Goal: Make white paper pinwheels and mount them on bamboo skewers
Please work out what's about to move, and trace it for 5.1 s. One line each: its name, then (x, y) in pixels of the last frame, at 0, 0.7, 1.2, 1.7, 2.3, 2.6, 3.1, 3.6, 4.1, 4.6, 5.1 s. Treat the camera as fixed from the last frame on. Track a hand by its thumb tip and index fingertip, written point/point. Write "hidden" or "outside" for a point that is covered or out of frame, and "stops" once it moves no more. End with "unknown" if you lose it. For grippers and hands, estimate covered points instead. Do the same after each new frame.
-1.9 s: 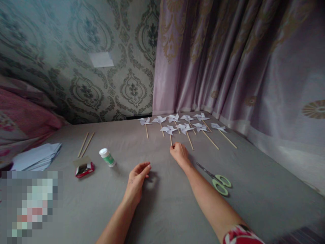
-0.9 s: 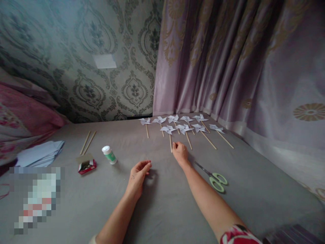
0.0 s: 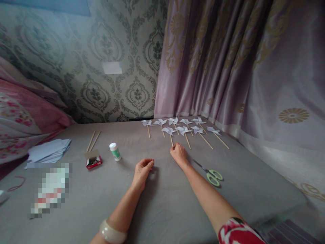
white paper square: hidden hidden hidden hidden hidden hidden hidden hidden (55, 150) (56, 148) (46, 147)
left hand: (155, 161)/(154, 161) (156, 161)/(154, 161) (155, 162)/(155, 162) (128, 155)/(127, 155) (57, 168)/(59, 168) (22, 175)/(25, 173) (36, 162)/(36, 160) (49, 154)/(48, 154) (55, 154)/(49, 153) (51, 154)/(48, 152) (45, 151)/(44, 153)
right hand: (174, 148)/(173, 147) (177, 148)/(176, 148) (177, 148)/(176, 148) (176, 146)/(176, 150) (176, 148)/(177, 154) (170, 151)/(173, 157) (162, 157)/(169, 163) stops

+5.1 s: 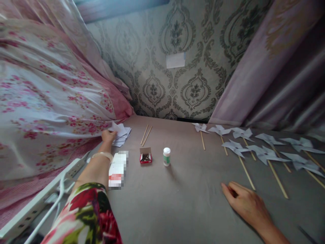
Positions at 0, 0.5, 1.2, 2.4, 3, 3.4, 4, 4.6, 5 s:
white paper square: (117, 129) (107, 122) (198, 158) (235, 195) (238, 192) (229, 184) (224, 180) (218, 178) (218, 168)
scissors with light green handles: (310, 237) (310, 237) (310, 237) (310, 237) (310, 237) (310, 237) (310, 237) outside outside
left hand: (116, 132)/(116, 133) (109, 125)/(112, 123) (200, 169)/(200, 172) (227, 201)/(217, 180) (231, 199)/(221, 197) (228, 194)/(218, 185) (232, 201)/(221, 196) (225, 197)/(214, 189) (227, 189)/(214, 178)
right hand: (222, 185)/(232, 197) (223, 185)/(232, 197) (224, 185)/(230, 196) (235, 208)/(227, 192) (238, 199)/(231, 189) (240, 196)/(229, 194) (241, 190)/(239, 194) outside outside

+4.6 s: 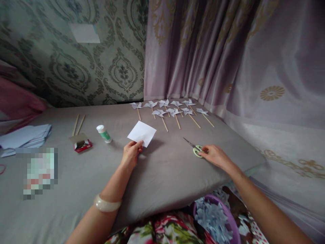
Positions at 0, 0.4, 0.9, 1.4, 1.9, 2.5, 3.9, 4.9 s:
white paper square: (142, 134) (138, 126) (135, 125) (128, 124) (131, 127) (133, 127) (132, 127) (136, 128)
scissors with light green handles: (196, 148) (196, 150) (180, 144) (152, 142) (148, 152) (148, 153) (148, 151) (149, 150)
left hand: (145, 141)/(142, 141) (141, 135)/(138, 135) (140, 134)/(138, 135) (133, 134)/(131, 140) (136, 135)/(134, 139) (137, 135)/(136, 138) (137, 135)/(136, 138) (140, 136)/(139, 136)
right hand: (199, 152)/(201, 152) (199, 155)/(206, 156) (180, 148)/(181, 149) (144, 142)/(149, 149) (141, 158)/(150, 160) (142, 158)/(150, 160) (141, 156)/(151, 159) (143, 154)/(151, 157)

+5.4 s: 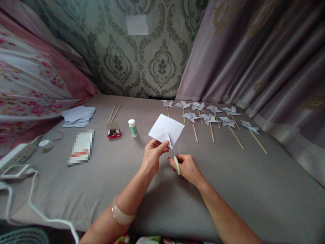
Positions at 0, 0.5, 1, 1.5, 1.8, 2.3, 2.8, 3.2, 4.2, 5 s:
white paper square: (167, 130) (167, 131) (167, 131) (167, 130) (176, 141) (180, 136) (163, 126) (162, 129) (164, 126) (164, 126)
scissors with light green handles: (174, 157) (175, 157) (174, 157) (200, 143) (201, 143) (201, 144) (182, 152) (174, 159) stops
left hand: (170, 141)/(168, 139) (170, 141)/(167, 139) (171, 142)/(167, 138) (165, 139)/(164, 138) (171, 146)/(172, 144) (176, 144)/(174, 142) (168, 140)/(165, 140) stops
right hand: (168, 160)/(175, 168) (169, 160)/(175, 168) (168, 160)/(174, 168) (189, 143)/(188, 148) (191, 143)/(194, 153) (189, 144)/(191, 150) (175, 152)/(177, 160) (165, 166)/(175, 169) (166, 164)/(175, 168) (168, 162)/(176, 168)

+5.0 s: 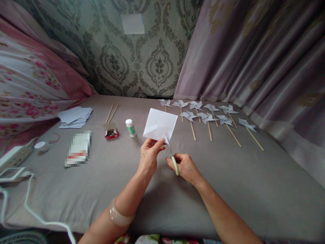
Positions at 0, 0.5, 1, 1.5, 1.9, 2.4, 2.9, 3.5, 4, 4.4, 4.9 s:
white paper square: (160, 125) (163, 127) (165, 127) (164, 128) (164, 128) (165, 128) (166, 128) (165, 128) (165, 128) (163, 129) (170, 137)
scissors with light green handles: (172, 157) (173, 156) (174, 155) (174, 155) (174, 155) (175, 155) (175, 155) (175, 155) (174, 155) (174, 159) (198, 140)
right hand: (166, 161)/(174, 167) (167, 159)/(175, 166) (167, 159)/(174, 165) (167, 158)/(174, 165) (168, 158)/(174, 165) (168, 158)/(174, 165) (167, 158)/(173, 166) (167, 158)/(174, 167) (167, 157)/(174, 166) (166, 163)/(173, 169) (191, 139)/(187, 143)

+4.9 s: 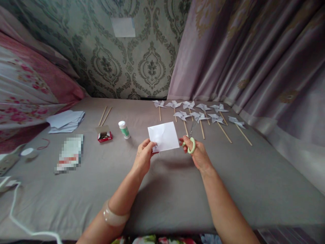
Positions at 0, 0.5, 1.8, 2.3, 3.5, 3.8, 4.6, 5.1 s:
white paper square: (164, 137) (169, 142) (161, 121) (157, 125) (155, 126) (159, 128) stops
scissors with light green handles: (190, 139) (188, 140) (169, 153) (168, 155) (167, 155) (168, 153) stops
left hand: (157, 143)/(158, 142) (160, 141)/(160, 140) (166, 134)/(161, 137) (163, 137)/(159, 140) (161, 138)/(158, 137) (165, 139)/(162, 140) stops
right hand: (183, 138)/(180, 142) (179, 142)/(182, 146) (162, 155)/(166, 163) (160, 158)/(166, 165) (161, 158)/(166, 165) (161, 157)/(168, 163) stops

